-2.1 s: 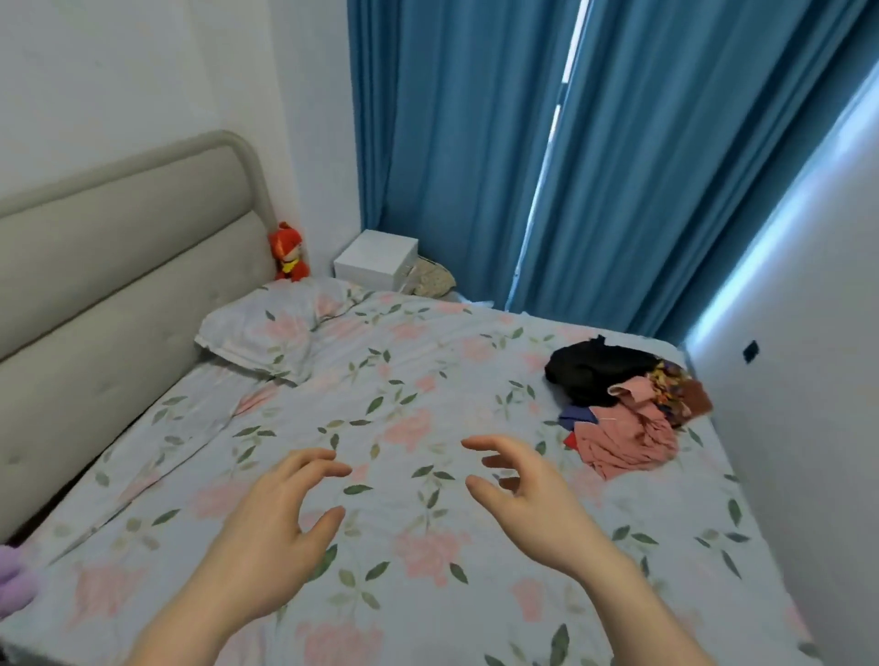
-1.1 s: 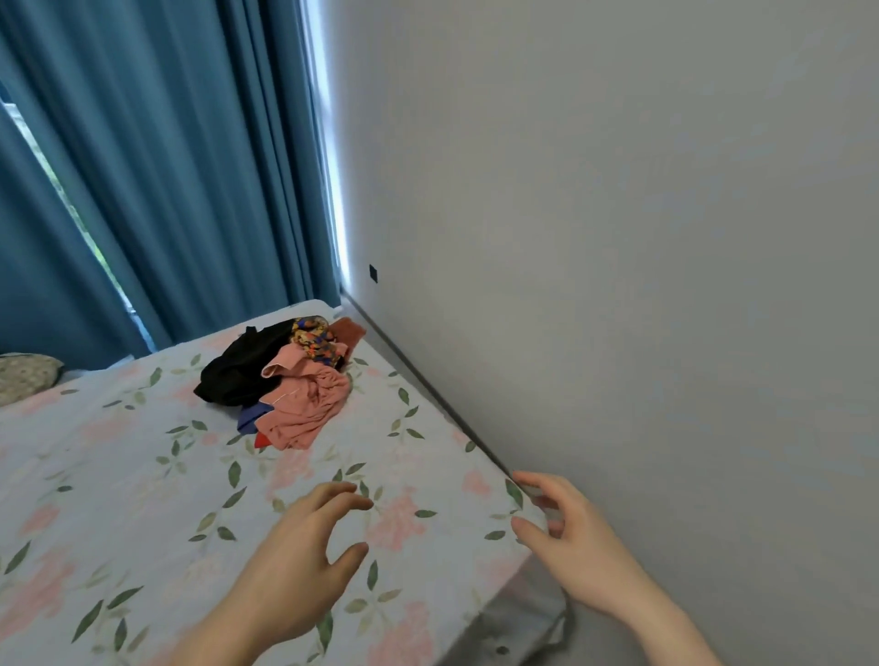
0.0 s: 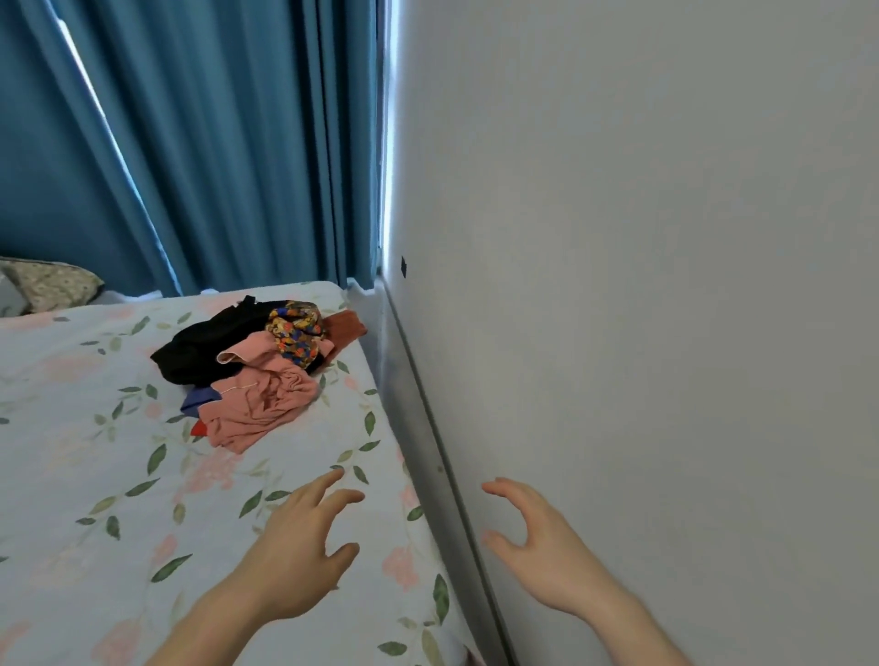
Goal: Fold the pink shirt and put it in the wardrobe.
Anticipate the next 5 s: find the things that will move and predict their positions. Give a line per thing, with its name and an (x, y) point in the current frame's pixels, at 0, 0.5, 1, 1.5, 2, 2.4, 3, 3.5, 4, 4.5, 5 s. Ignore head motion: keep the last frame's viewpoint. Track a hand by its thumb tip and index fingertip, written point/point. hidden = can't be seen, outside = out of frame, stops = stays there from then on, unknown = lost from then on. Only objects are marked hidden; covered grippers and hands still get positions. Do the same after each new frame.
pink button-up shirt: (258, 394) (258, 394) (258, 394) (258, 394) (258, 394) (258, 394) (258, 394) (258, 397) (220, 330) (237, 277) (318, 373)
left hand: (361, 538)/(364, 489) (330, 505)/(293, 471) (298, 542)/(250, 515) (298, 418)/(261, 409) (294, 337)/(265, 330) (280, 353)/(250, 350) (251, 336)/(225, 342) (247, 342)/(224, 349) (268, 310)/(228, 312) (178, 246)/(190, 250) (287, 339)/(281, 348)
right hand: (487, 532)/(481, 485) (426, 440)/(407, 402) (405, 450)/(379, 416) (354, 371)/(332, 356) (344, 320)/(326, 310) (331, 325)/(311, 313) (273, 321)/(258, 320) (247, 340)/(243, 344) (240, 259)/(234, 255) (262, 164)/(257, 162) (270, 255)/(267, 272)

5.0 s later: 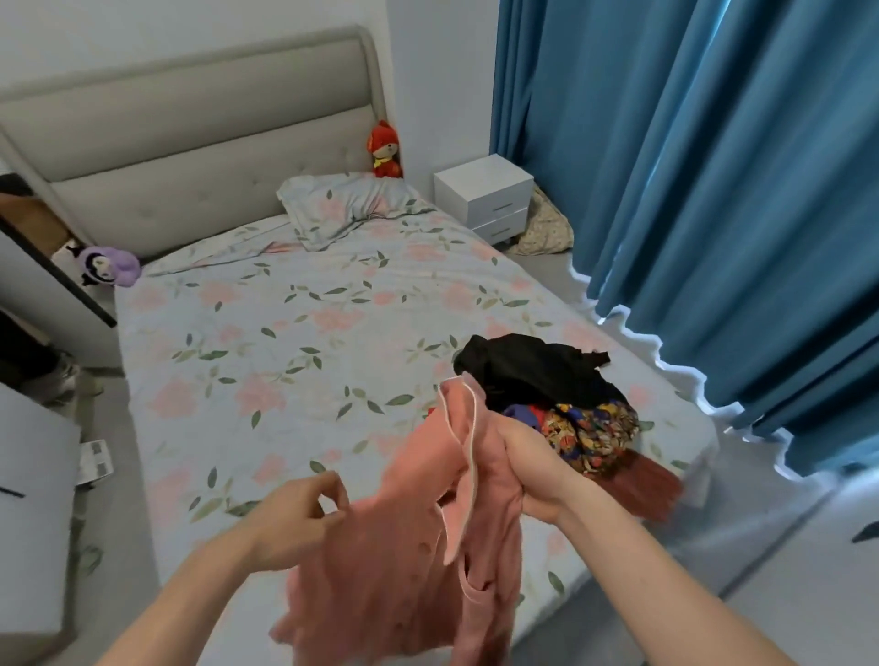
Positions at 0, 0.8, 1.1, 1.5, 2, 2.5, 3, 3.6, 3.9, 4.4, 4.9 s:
pink button-up shirt: (412, 549) (324, 561) (209, 655) (258, 642) (61, 646) outside outside outside outside outside outside
left hand: (353, 510)/(346, 507) (240, 490)/(226, 514) (145, 551)/(148, 546) (180, 658)/outside (10, 515)/outside outside outside outside (38, 462)/(16, 479) (36, 418)/(23, 427) outside
right hand: (467, 410)/(442, 423) (327, 527)/(342, 523) (263, 525)/(260, 544) (171, 551)/(182, 568) outside outside outside outside outside outside outside

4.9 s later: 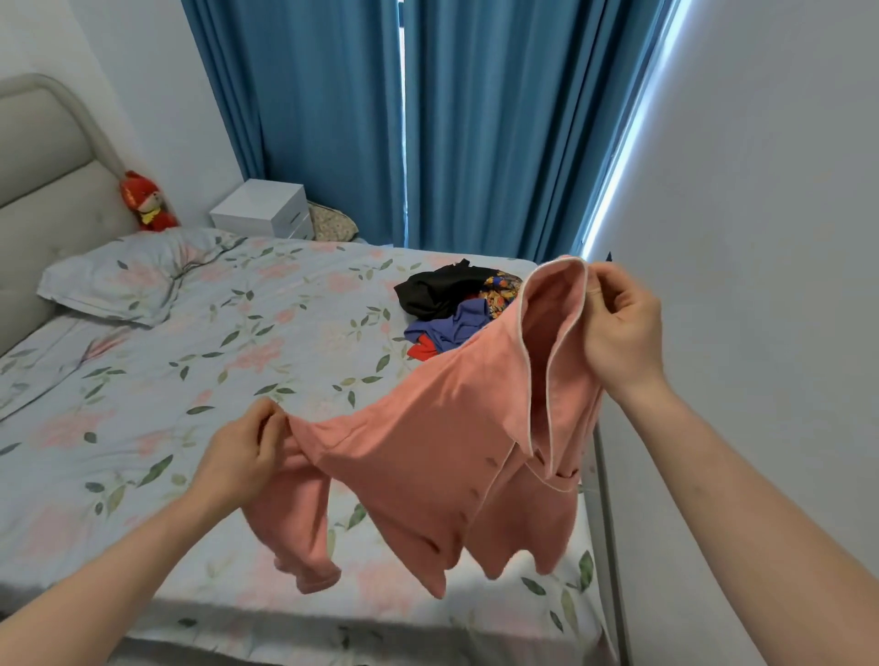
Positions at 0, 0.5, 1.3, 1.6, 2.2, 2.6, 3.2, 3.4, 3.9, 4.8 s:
pink button-up shirt: (460, 453) (392, 480) (362, 430) (372, 458) (386, 481) (377, 488) (370, 490) (373, 488) (377, 482) (380, 476)
left hand: (279, 416)/(273, 429) (220, 472)/(236, 454) (244, 390)/(256, 379) (285, 454)/(288, 432) (382, 506)/(366, 454) (321, 549)/(297, 554) (298, 552)/(289, 545) (374, 520)/(362, 493) (405, 537)/(394, 476) (408, 535)/(399, 471)
right hand: (581, 267)/(565, 276) (473, 353)/(465, 361) (400, 333)/(402, 338) (412, 443)/(418, 430) (436, 495)/(451, 483) (438, 570)/(449, 575) (467, 542)/(478, 552) (491, 503)/(520, 496) (548, 454)/(555, 441) (480, 421)/(485, 414)

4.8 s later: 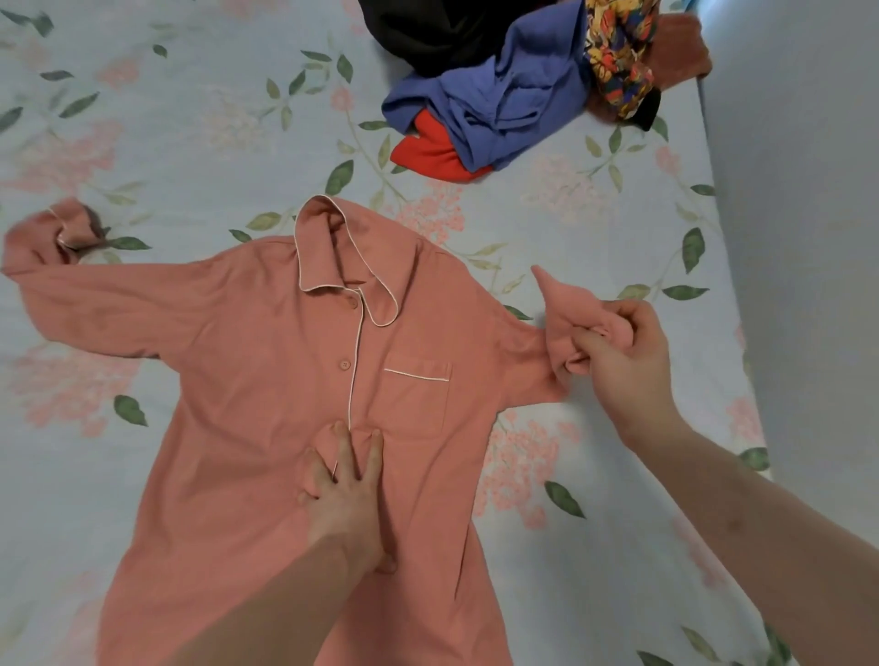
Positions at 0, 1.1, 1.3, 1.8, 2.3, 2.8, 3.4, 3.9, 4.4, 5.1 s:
pink button-up shirt: (330, 446) (323, 453) (326, 455) (327, 458) (343, 464) (343, 464) (355, 452) (317, 447) (332, 464) (341, 454)
left hand: (398, 563)/(375, 426) outside outside outside (311, 629)/(308, 629) (76, 369)/(68, 343) (58, 273)/(46, 290) (97, 249)/(88, 235) (171, 497)/(163, 502) (207, 560)/(227, 549)
right hand: (580, 334)/(599, 317) outside outside/(483, 618) outside outside/(408, 622) (269, 523)/(362, 422) (255, 510)/(375, 428) (258, 513)/(370, 421) (382, 542)/(381, 479) (347, 637)/(344, 571)

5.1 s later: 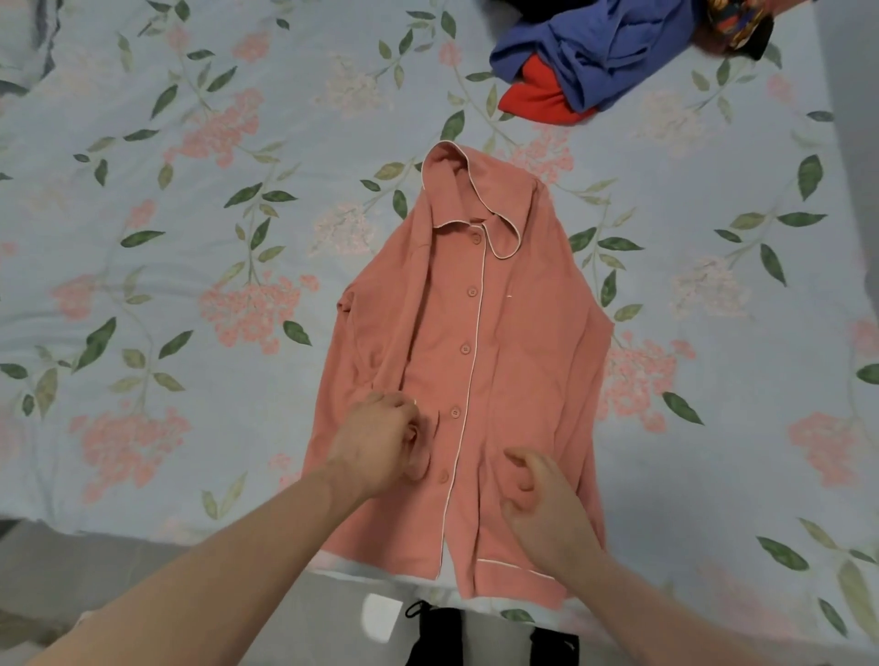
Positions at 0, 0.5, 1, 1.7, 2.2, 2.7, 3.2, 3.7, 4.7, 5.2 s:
pink button-up shirt: (463, 378) (462, 372) (466, 374) (463, 374) (463, 368) (459, 370) (463, 391) (463, 391) (466, 366) (464, 407)
left hand: (398, 433)/(412, 427) (343, 529)/(364, 509) (373, 440)/(372, 457) (385, 525)/(388, 516) (367, 477)/(367, 478) (377, 501)/(370, 498) (416, 411)/(397, 354) (434, 272)/(425, 284) (431, 197)/(440, 190) (394, 352)/(407, 347)
right hand: (509, 501)/(501, 451) (527, 528)/(513, 486) (513, 520)/(503, 481) (520, 550)/(515, 501) (518, 554)/(522, 498) (526, 556)/(535, 496) (532, 431)/(550, 368) (539, 324)/(541, 312) (553, 207)/(536, 206) (541, 380)/(511, 360)

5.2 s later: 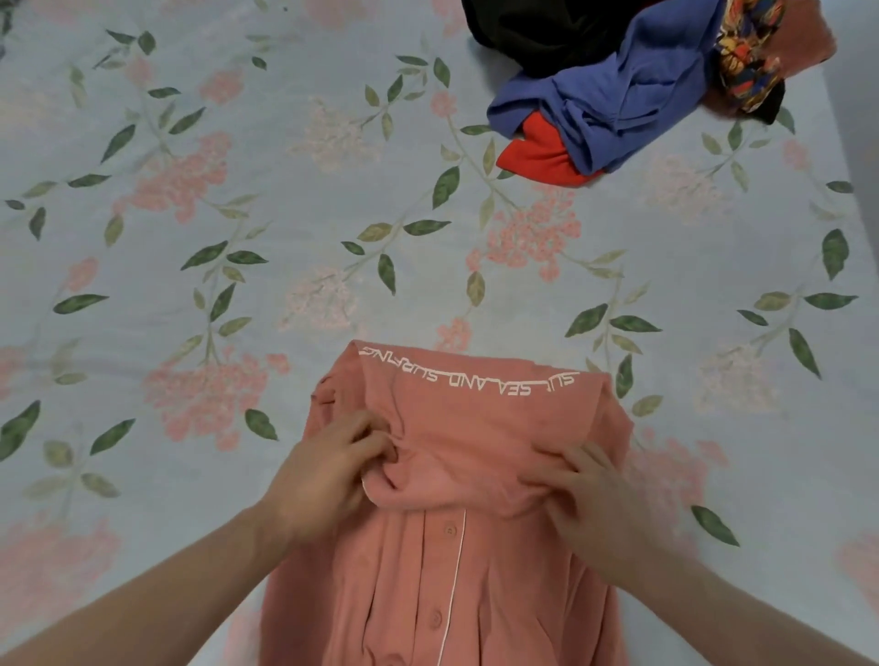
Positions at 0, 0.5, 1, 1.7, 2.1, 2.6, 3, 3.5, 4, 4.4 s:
pink button-up shirt: (456, 508) (449, 535) (451, 536) (460, 534) (461, 542) (453, 543) (454, 550) (481, 487) (468, 448) (472, 452)
left hand: (375, 474)/(390, 465) (342, 515)/(357, 520) (419, 448)/(358, 379) (430, 449)/(368, 374) (313, 582)/(255, 567) outside outside/(319, 665) (367, 417)/(379, 407) (424, 434)/(422, 375) (485, 417)/(461, 436)
right hand: (551, 503)/(515, 477) (528, 552)/(510, 540) (503, 468)/(574, 407) (506, 464)/(575, 404) (572, 617)/(631, 562) outside outside (598, 468)/(583, 461) (552, 527)/(538, 455) (542, 405)/(557, 433)

